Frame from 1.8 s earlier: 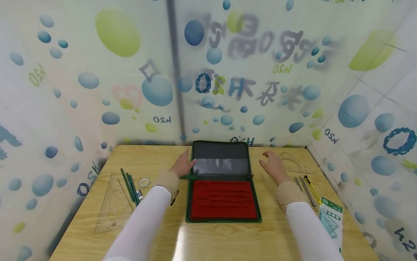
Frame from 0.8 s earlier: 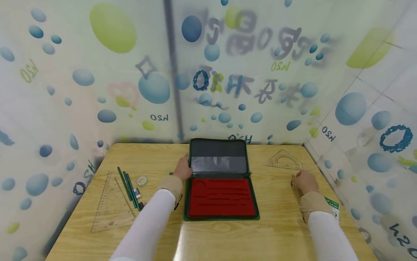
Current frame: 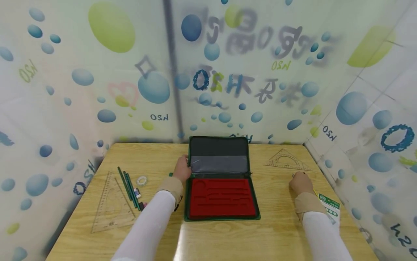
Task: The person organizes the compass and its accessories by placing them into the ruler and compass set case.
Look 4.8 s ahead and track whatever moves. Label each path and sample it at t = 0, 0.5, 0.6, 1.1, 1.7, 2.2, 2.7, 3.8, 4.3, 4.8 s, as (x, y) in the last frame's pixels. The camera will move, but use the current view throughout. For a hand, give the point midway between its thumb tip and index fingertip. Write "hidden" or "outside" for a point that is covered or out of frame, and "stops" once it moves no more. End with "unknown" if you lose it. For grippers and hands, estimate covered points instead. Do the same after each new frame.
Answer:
small metal pencil sharpener: hidden hidden hidden (278, 176) (259, 179) (246, 191) (246, 198) stops
right hand: (292, 184) (290, 185) (289, 184) (274, 177) (254, 180) (241, 193) (242, 200) (241, 200) (240, 199) (253, 185)

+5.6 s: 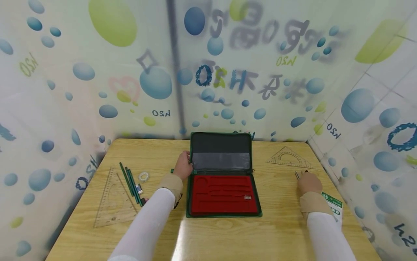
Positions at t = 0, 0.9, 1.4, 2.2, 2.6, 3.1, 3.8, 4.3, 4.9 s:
silver mechanical pencil: (298, 178) (294, 181) (279, 173) (236, 185) (227, 190) stops
right hand: (301, 182) (292, 186) (274, 176) (235, 187) (225, 192) (225, 193) (225, 193) (226, 192) (226, 188)

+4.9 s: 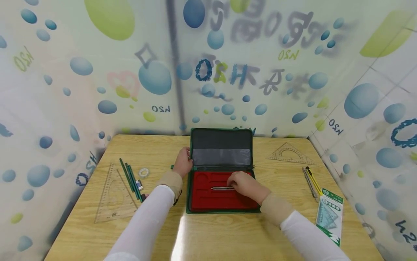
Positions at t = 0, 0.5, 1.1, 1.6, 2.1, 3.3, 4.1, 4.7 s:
silver mechanical pencil: (229, 188) (230, 188) (230, 188) (225, 188) (223, 188) (222, 188) (220, 188) (231, 188)
right hand: (227, 185) (238, 187) (239, 188) (220, 189) (220, 189) (219, 186) (220, 186) (269, 159)

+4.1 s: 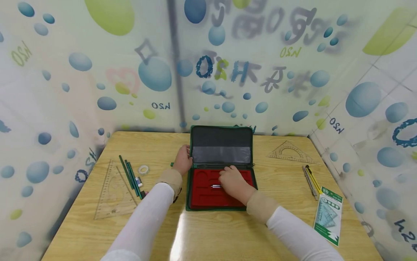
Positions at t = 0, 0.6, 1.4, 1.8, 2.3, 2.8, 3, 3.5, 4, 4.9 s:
silver mechanical pencil: (220, 186) (229, 186) stops
silver drawing compass: (310, 181) (310, 181) (306, 173) (306, 174) (304, 175) (288, 166) (277, 163) (252, 164) (235, 173) (227, 179)
right hand: (220, 184) (269, 157) (306, 179) (306, 181) (305, 181) (284, 171) (273, 167) (252, 167) (234, 176) (224, 182)

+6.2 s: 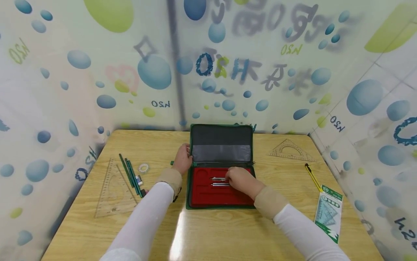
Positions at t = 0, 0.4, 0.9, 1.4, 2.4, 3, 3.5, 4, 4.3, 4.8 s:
yellow utility knife: (313, 178) (313, 178) (313, 178) (310, 175) (305, 171) (302, 171) (288, 164) (273, 161) (264, 163) (253, 166)
right hand: (225, 180) (227, 171) (265, 159) (297, 168) (305, 175) (303, 176) (284, 167) (270, 164) (261, 165) (250, 168)

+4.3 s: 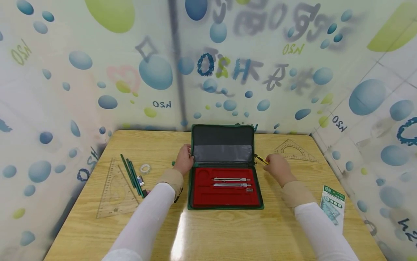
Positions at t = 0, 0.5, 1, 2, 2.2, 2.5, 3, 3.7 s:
yellow utility knife: (266, 163) (255, 167) (246, 169) (228, 172) stops
right hand: (263, 165) (252, 168) (242, 170) (223, 173) (223, 174) (225, 173) (225, 174) (250, 167)

